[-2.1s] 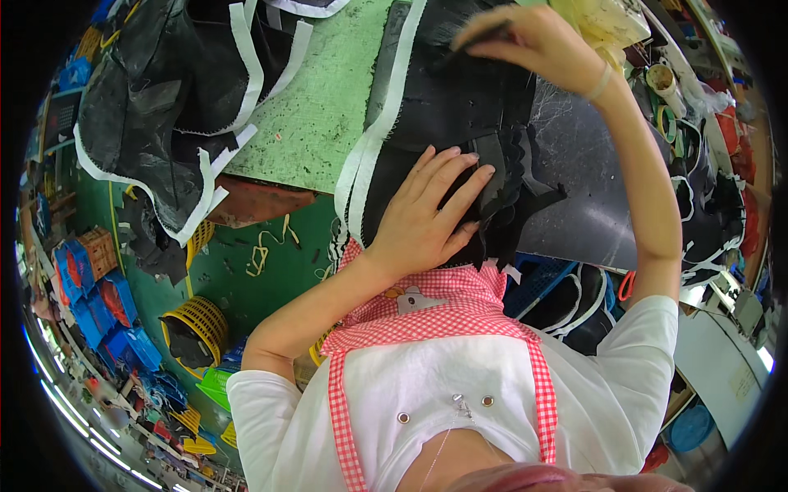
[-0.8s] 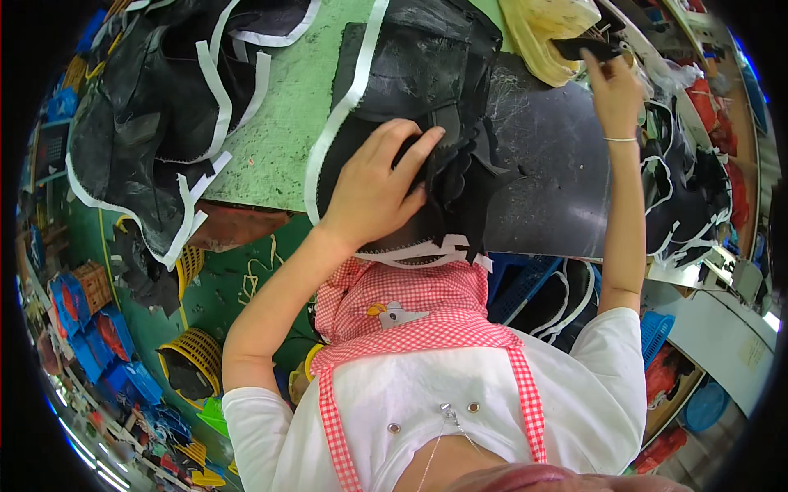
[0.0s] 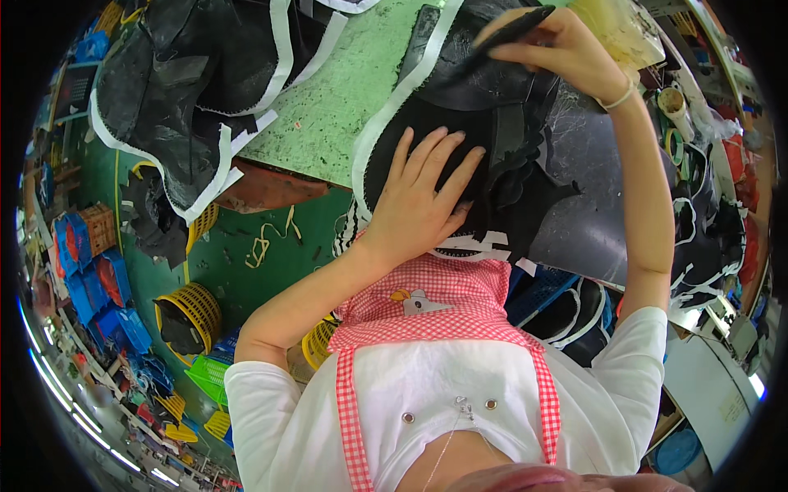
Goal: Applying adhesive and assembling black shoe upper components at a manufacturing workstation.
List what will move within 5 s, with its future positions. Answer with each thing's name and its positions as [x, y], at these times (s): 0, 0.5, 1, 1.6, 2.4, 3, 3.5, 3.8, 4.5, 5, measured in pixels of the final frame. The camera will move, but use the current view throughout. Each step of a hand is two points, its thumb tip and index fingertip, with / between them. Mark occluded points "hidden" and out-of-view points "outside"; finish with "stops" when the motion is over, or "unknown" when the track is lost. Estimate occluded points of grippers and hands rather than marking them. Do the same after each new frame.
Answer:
flat black glue spreader: [507, 33] outside [601, 34] [641, 72] [603, 152] [658, 92] [587, 113] [570, 137] [633, 86] [519, 130]
left hand: [461, 206]/[478, 151] [463, 206]/[479, 154] [464, 206]/[478, 151] [484, 204]/[511, 149] [488, 205]/[501, 188] [488, 207]/[502, 190] [481, 201]/[490, 185] [454, 196]/[471, 175] [418, 202]/[420, 172] [430, 202]/[427, 162]
right hand: [492, 54]/[487, 51] [529, 11]/[557, 11] outside [641, 80]/[645, 85] [587, 166]/[594, 147] [664, 90]/[662, 88] [580, 121]/[572, 97] [565, 147]/[564, 130] [643, 84]/[641, 92] [517, 134]/[523, 122]

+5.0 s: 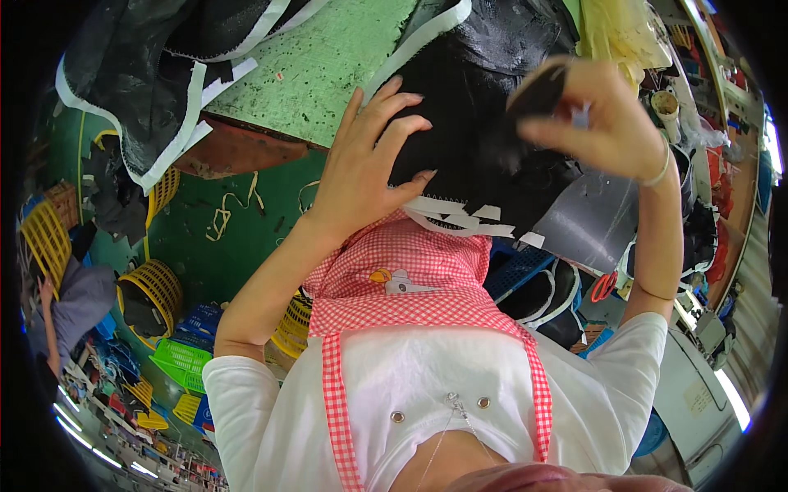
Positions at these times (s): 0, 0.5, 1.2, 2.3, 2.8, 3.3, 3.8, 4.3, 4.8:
flat black glue spreader: [532, 105] [501, 165] [543, 91] [471, 182] [411, 62] [520, 129] [662, 152] [645, 88] [658, 114]
black shoe upper with white trim: [474, 86] [477, 89] [470, 86] [465, 88] [466, 102] [470, 75] [502, 35] hidden hidden
black shoe upper with white trim: hidden hidden hidden hidden hidden hidden [465, 172] [465, 172] [493, 102]
left hand: [420, 172]/[423, 127] [408, 149]/[403, 126] [370, 160]/[341, 116] [350, 140]/[354, 144] [354, 139]/[353, 144] outside unknown
right hand: [530, 109]/[536, 97] [515, 136]/[487, 124] [550, 101]/[537, 90] [476, 165]/[456, 158] [416, 83]/[439, 66] [500, 122]/[482, 103] [636, 141]/[641, 113] [634, 85]/[643, 93] [655, 111]/[655, 120]

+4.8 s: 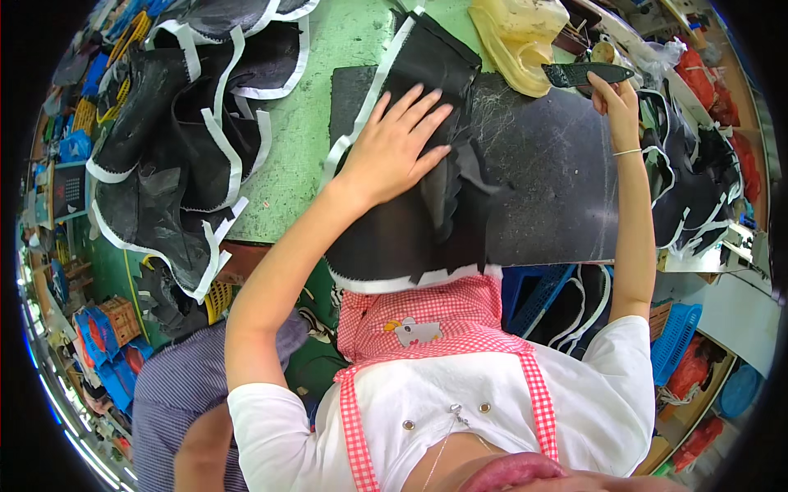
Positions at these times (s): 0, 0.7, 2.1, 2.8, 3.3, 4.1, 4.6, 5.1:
flat black glue spreader: [586, 75] [563, 60] [562, 67] [562, 67] [562, 67] [562, 67] [562, 67] [543, 57]
black shoe upper with white trim: [412, 166] [392, 200] [391, 199] [389, 197] [392, 195] [382, 195] [382, 195] [390, 192]
left hand: [444, 151]/[445, 107] [448, 129]/[443, 121] [443, 103]/[442, 96] [444, 100]/[443, 93] [442, 101]/[442, 92] [245, 202]/[247, 228] [256, 275]/[258, 275] [412, 208]/[411, 165]
right hand: [589, 72]/[595, 81] [554, 72]/[568, 97] [476, 104]/[478, 95] [494, 99]/[496, 92] [472, 99]/[475, 95] [552, 288]/[542, 280] [601, 94]/[591, 111] [563, 59]/[553, 55]

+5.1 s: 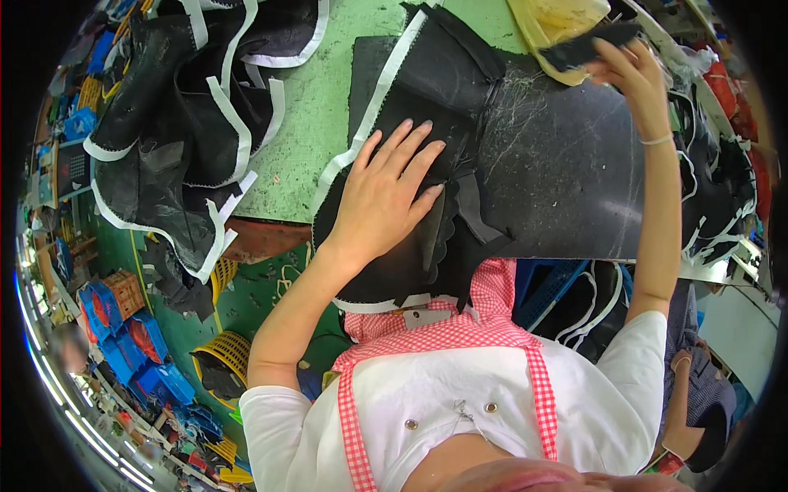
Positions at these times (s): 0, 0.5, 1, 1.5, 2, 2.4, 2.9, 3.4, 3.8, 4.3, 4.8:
flat black glue spreader: [589, 47] [498, 27] [465, 58] [459, 104] [600, 48] [620, 70] [441, 105] [441, 161] [595, 57] [622, 71] [310, 238]
black shoe upper with white trim: [412, 172] [412, 167] [412, 173] [409, 175] [418, 162] [418, 155] [417, 158] [424, 160] [424, 133] [420, 152] [415, 160]
left hand: [435, 190]/[436, 144] [436, 192]/[441, 144] [435, 190]/[426, 147] [436, 190]/[416, 162] [434, 169]/[417, 147] [424, 208]/[424, 181] [436, 235]/[438, 194] [433, 233]/[431, 192] [426, 207]/[429, 170] [437, 264]/[454, 205] [435, 264]/[456, 231]
right hand: [601, 51]/[590, 45] [504, 47]/[495, 38] [495, 69]/[473, 57] [467, 97]/[445, 86] [591, 41]/[596, 36] [619, 54]/[619, 65] [448, 92]/[450, 76] [467, 148]/[465, 131] [597, 58]/[610, 62] [644, 60]/[642, 68] [439, 147]/[435, 122]

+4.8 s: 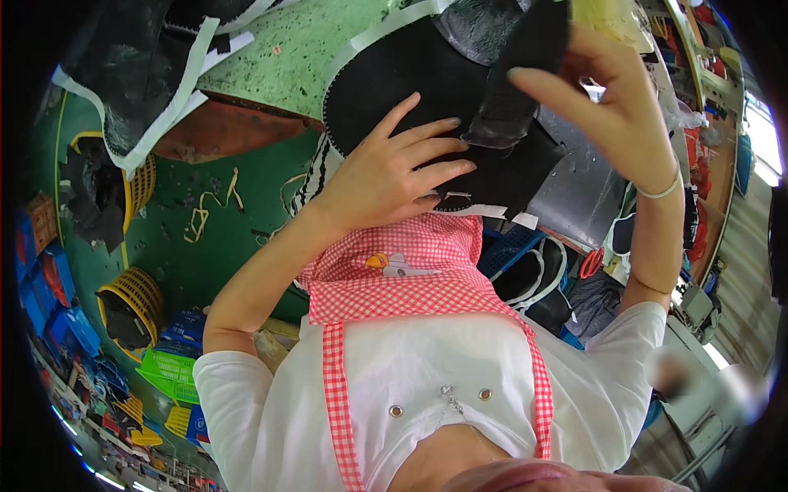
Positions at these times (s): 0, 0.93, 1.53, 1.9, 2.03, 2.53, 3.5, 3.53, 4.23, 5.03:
flat black glue spreader: [522, 68] [501, 87] [499, 59] [487, 28] [485, 39] [544, 48] [633, 83] [633, 84] [502, 125] [462, 161]
black shoe upper with white trim: [449, 84] [445, 91] [438, 94] [441, 86] [438, 79] [450, 82] [459, 88] [459, 88] [455, 97] [452, 103]
left hand: [425, 201]/[470, 169] [438, 200]/[451, 178] [418, 202]/[424, 184] [414, 199]/[416, 184] [416, 199]/[415, 183] [421, 197]/[417, 179] [302, 131]/[296, 103] [304, 130]/[303, 108] [336, 133]/[343, 139] [331, 139]/[337, 138]
right hand: [536, 74]/[532, 52] [505, 81]/[522, 71] [501, 85]/[479, 67] [493, 51]/[475, 30] [489, 35]/[470, 17] [545, 50]/[519, 34] [639, 75]/[632, 90] [639, 76]/[632, 89] [486, 122]/[473, 105] [466, 159]/[442, 148]

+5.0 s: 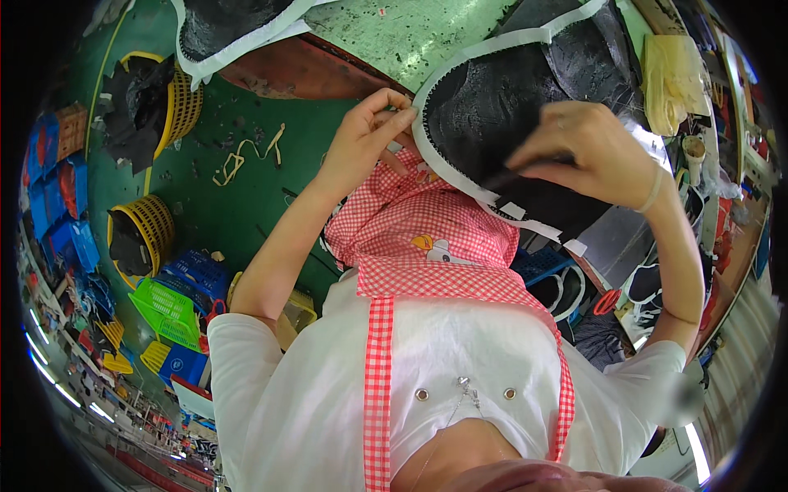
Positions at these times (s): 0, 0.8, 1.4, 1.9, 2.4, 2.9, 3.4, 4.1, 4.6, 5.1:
flat black glue spreader: [532, 166] [602, 151] [680, 127] [675, 126] [676, 125] [689, 129] [677, 150] [642, 97] [636, 86] [607, 79]
black shoe upper with white trim: [536, 111] [551, 113] [534, 91] [536, 99] [693, 21] outside outside stops
black shoe upper with white trim: hidden hidden hidden hidden [603, 239] [603, 239] [607, 136] [536, 104] stops
left hand: [409, 112]/[413, 113] [393, 90]/[401, 67] [547, 26]/[516, 14] [556, 44]/[529, 14] unknown
right hand: [536, 165]/[517, 149] [606, 155]/[597, 134] [683, 127]/[687, 133] [677, 127]/[677, 131] [680, 129]/[679, 128] [691, 129]/[693, 135] [688, 152]/[681, 156] [643, 91]/[649, 92] [630, 90]/[626, 83] [612, 78]/[605, 66]

